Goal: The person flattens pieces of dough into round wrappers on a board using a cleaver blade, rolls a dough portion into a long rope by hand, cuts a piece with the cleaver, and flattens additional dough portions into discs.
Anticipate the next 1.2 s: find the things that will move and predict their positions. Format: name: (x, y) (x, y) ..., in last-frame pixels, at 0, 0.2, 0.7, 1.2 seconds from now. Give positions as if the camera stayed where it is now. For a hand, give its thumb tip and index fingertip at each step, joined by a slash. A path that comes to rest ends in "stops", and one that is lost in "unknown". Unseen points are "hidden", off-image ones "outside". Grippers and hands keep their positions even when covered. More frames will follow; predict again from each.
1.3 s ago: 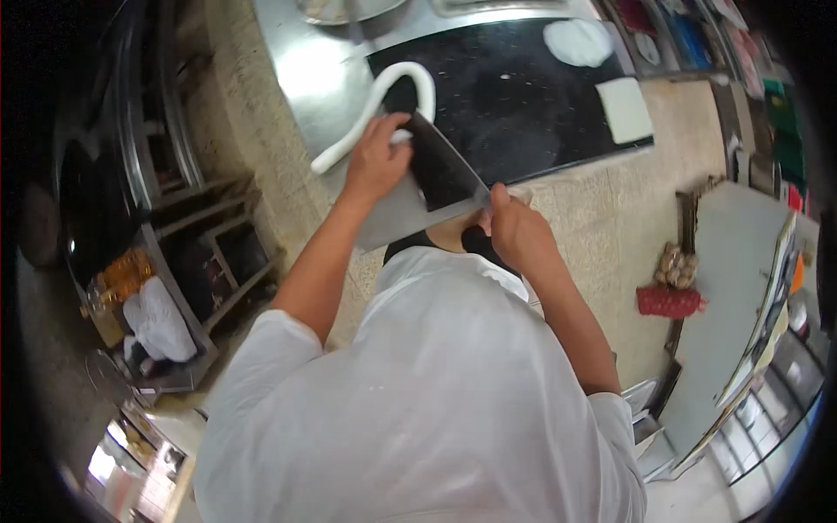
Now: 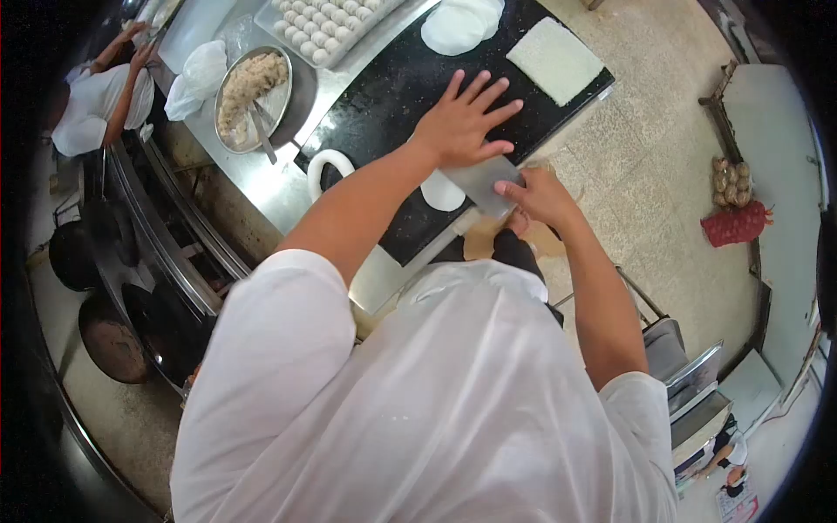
steel cleaver: (487, 180) (487, 235) (479, 224) (476, 216)
left hand: (508, 145)/(520, 100) (483, 241)/(515, 205) (493, 218)/(521, 183) (497, 224)/(522, 185)
right hand: (499, 188)/(508, 184) (488, 253)/(497, 223) (485, 250)/(507, 223) (494, 238)/(514, 205)

